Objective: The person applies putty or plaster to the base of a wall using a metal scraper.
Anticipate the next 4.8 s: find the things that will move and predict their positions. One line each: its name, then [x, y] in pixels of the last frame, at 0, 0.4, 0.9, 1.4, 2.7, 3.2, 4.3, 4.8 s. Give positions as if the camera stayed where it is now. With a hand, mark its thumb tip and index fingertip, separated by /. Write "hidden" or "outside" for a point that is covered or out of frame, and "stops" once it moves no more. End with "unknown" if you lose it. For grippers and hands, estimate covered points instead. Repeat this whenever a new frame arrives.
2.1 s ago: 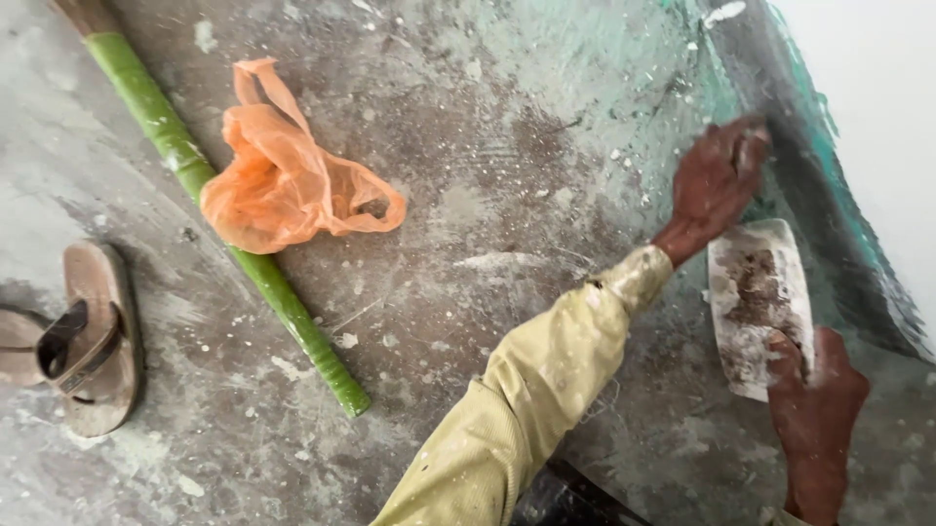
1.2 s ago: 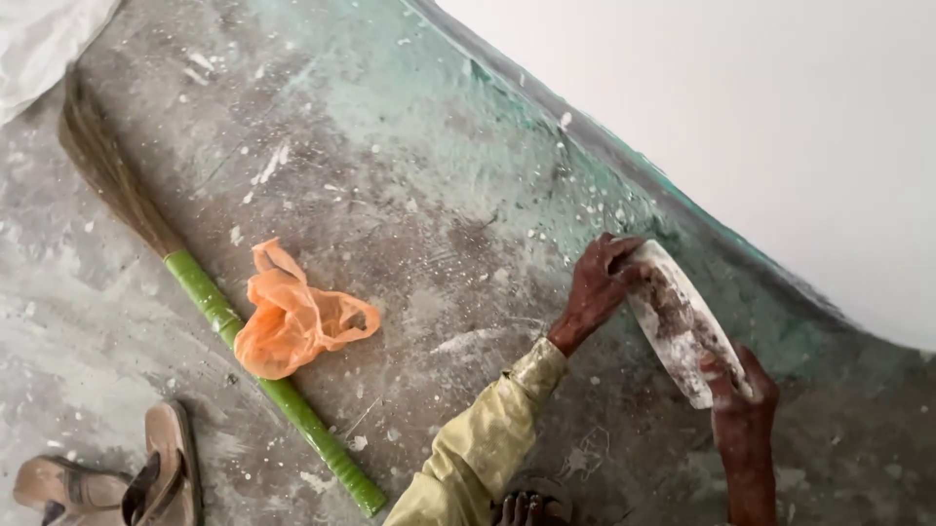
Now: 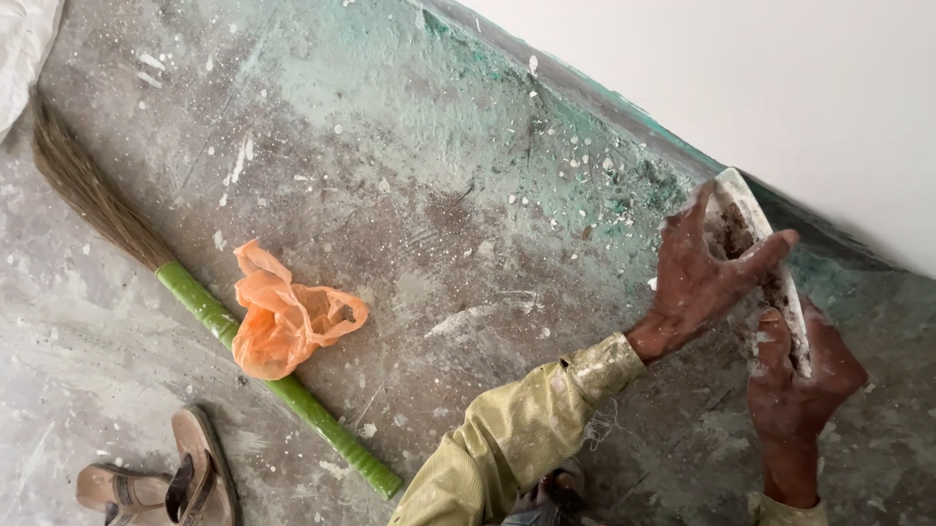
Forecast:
plaster-stained metal scraper: [755, 272] [757, 265] [767, 270] [747, 259] [711, 241] [732, 270] [713, 304] [753, 242]
left hand: [797, 250]/[708, 186] [796, 228]/[707, 183] [788, 236]/[715, 187] [777, 228]/[695, 182] [726, 203]/[685, 180] [756, 240]/[699, 199] [666, 244]/[637, 226] [782, 210]/[700, 174]
right hand: [775, 319]/[786, 293] [781, 306]/[791, 287] [785, 309]/[790, 287] [780, 300]/[789, 282] [737, 277]/[743, 259] [749, 308]/[764, 294] [770, 362]/[774, 343] [810, 394]/[815, 366]

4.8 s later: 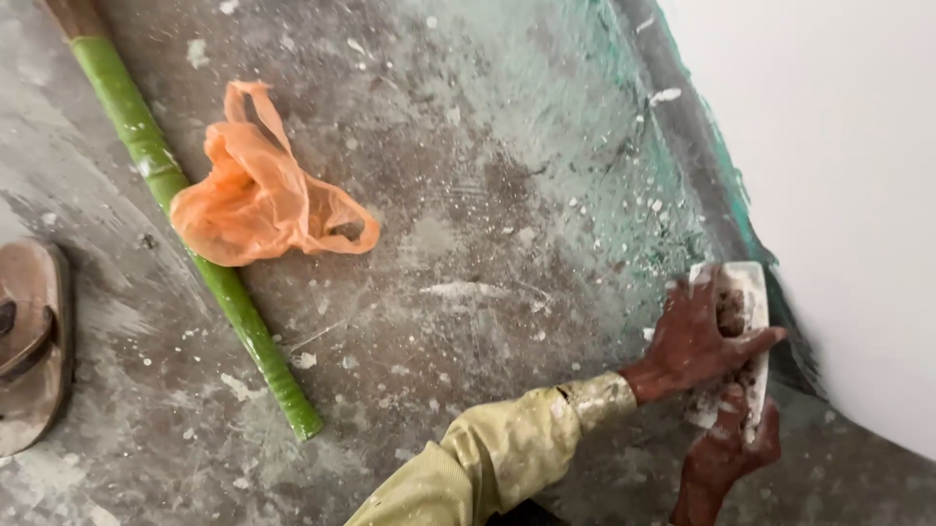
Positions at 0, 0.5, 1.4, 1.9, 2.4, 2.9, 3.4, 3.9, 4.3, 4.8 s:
plaster-stained metal scraper: [728, 348] [734, 346] [753, 365] [735, 357] [730, 331] [721, 304] [743, 389] [755, 398] [749, 368] [749, 364]
left hand: [779, 341]/[708, 267] [782, 339]/[737, 278] [790, 344]/[750, 298] [783, 338]/[746, 292] [767, 310]/[737, 282] [758, 283]/[731, 270] [788, 382]/[732, 318] [807, 393]/[735, 315] [784, 341]/[736, 317] [785, 349]/[734, 304]
right hand: [717, 484]/[723, 460] [737, 391]/[747, 377] [748, 402]/[752, 392] [738, 395]/[738, 387] [737, 374]/[740, 360] [728, 351]/[733, 338] [746, 436]/[757, 422] [756, 446]/[766, 432] [750, 409]/[750, 408] [751, 403]/[753, 395]

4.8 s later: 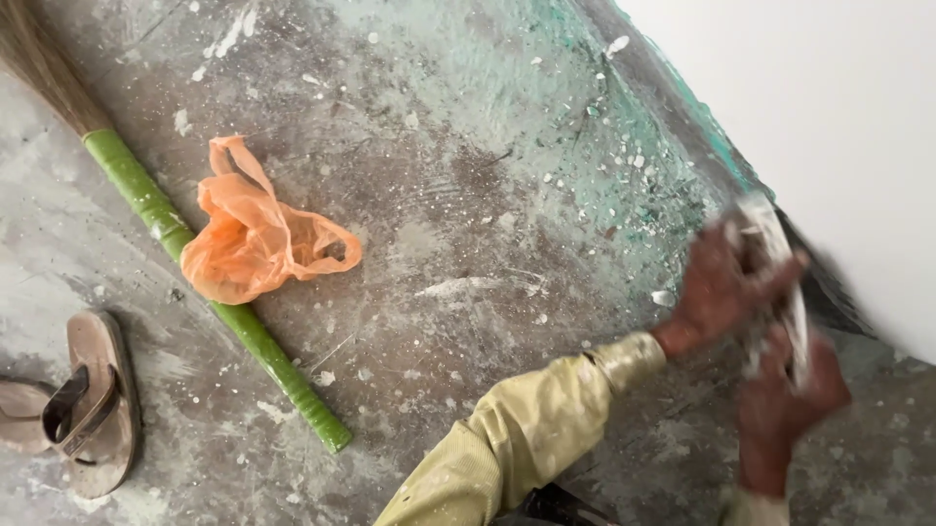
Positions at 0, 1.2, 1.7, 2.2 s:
plaster-stained metal scraper: [771, 289] [740, 315] [749, 325] [765, 298]
left hand: [807, 265]/[744, 229] [721, 256]/[697, 244] [712, 253]/[708, 250] [804, 275]/[729, 249]
right hand: [778, 330]/[784, 322] [754, 340]/[766, 329] [760, 369]/[764, 363] [765, 345]/[772, 345]

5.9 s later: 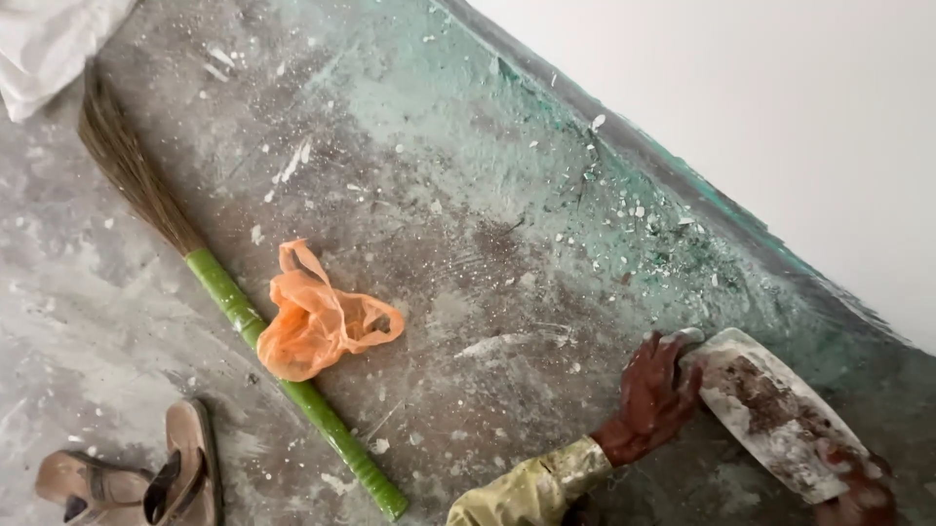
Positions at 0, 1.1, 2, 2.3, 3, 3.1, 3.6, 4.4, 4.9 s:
plaster-stained metal scraper: hidden [721, 374] [706, 254] [705, 242] [709, 244] [709, 244] [712, 246] [720, 259] [716, 252]
left hand: [705, 367]/[694, 335] [647, 314]/[657, 312] [738, 238]/[678, 218] [735, 230]/[679, 205] [739, 234]/[681, 208] [738, 236]/[681, 208] [743, 234]/[685, 208] [732, 243]/[705, 222] [726, 236]/[701, 215]

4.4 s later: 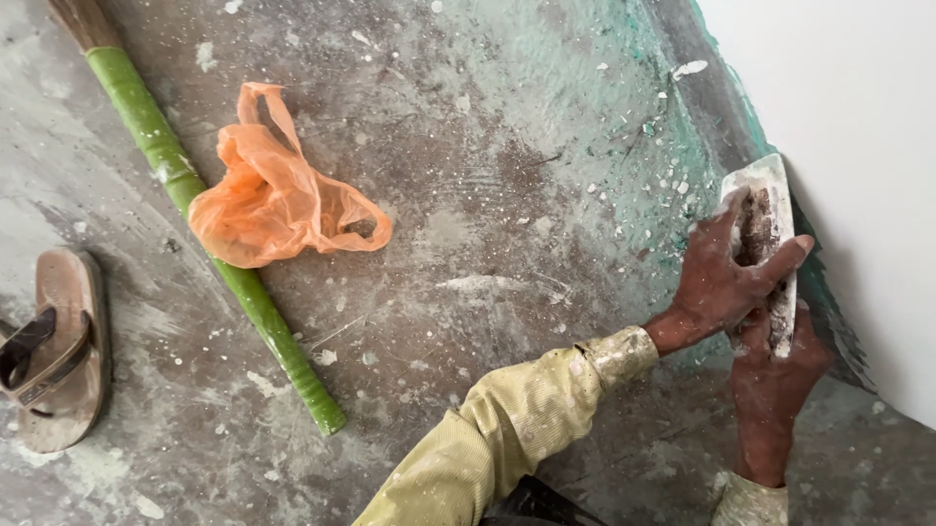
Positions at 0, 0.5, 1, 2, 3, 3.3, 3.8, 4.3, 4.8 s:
plaster-stained metal scraper: [762, 251] [763, 243] [759, 233] [750, 234] [694, 198] [734, 242] [743, 236] [731, 223] [730, 212]
left hand: [813, 247]/[758, 204] [805, 237]/[751, 193] [790, 216]/[741, 182] [787, 226]/[737, 187] [708, 169]/[680, 158] [764, 231]/[726, 204] [777, 225]/[734, 195] [754, 206]/[717, 187] [763, 200]/[722, 174]
right hand: [760, 301]/[768, 292] [761, 291]/[764, 287] [752, 278]/[757, 277] [748, 286]/[750, 289] [702, 241]/[704, 232] [725, 291]/[730, 293] [733, 284]/[738, 278] [722, 271]/[726, 267] [722, 263]/[727, 257]

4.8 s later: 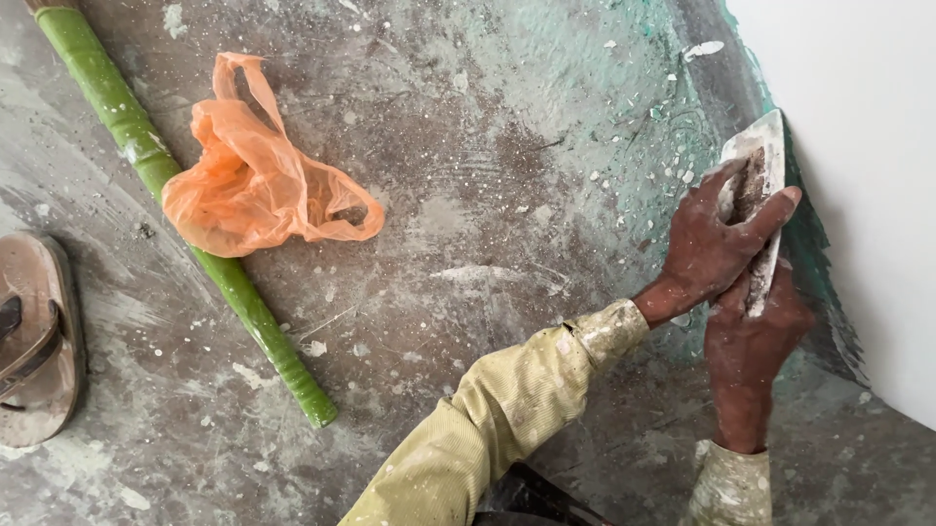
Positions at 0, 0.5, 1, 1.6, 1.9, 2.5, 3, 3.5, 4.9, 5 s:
plaster-stained metal scraper: [756, 209] [735, 129] [754, 203] [756, 196] [716, 109] [736, 171] [738, 128] [695, 114] [714, 122] [722, 133]
left hand: [797, 199]/[748, 166] [771, 115]/[729, 102] [788, 189]/[740, 164] [796, 192]/[745, 161] [749, 93]/[707, 86] [772, 163]/[726, 139] [777, 116]/[728, 93] [729, 120]/[693, 81] [744, 110]/[696, 92] [756, 120]/[708, 101]
right hand: [745, 263]/[749, 256] [731, 180]/[735, 168] [734, 259]/[738, 258] [740, 246]/[742, 251] [720, 164]/[718, 155] [725, 226]/[728, 229] [721, 181]/[725, 181] [690, 166]/[692, 163] [704, 179]/[707, 181] [709, 191]/[711, 195]

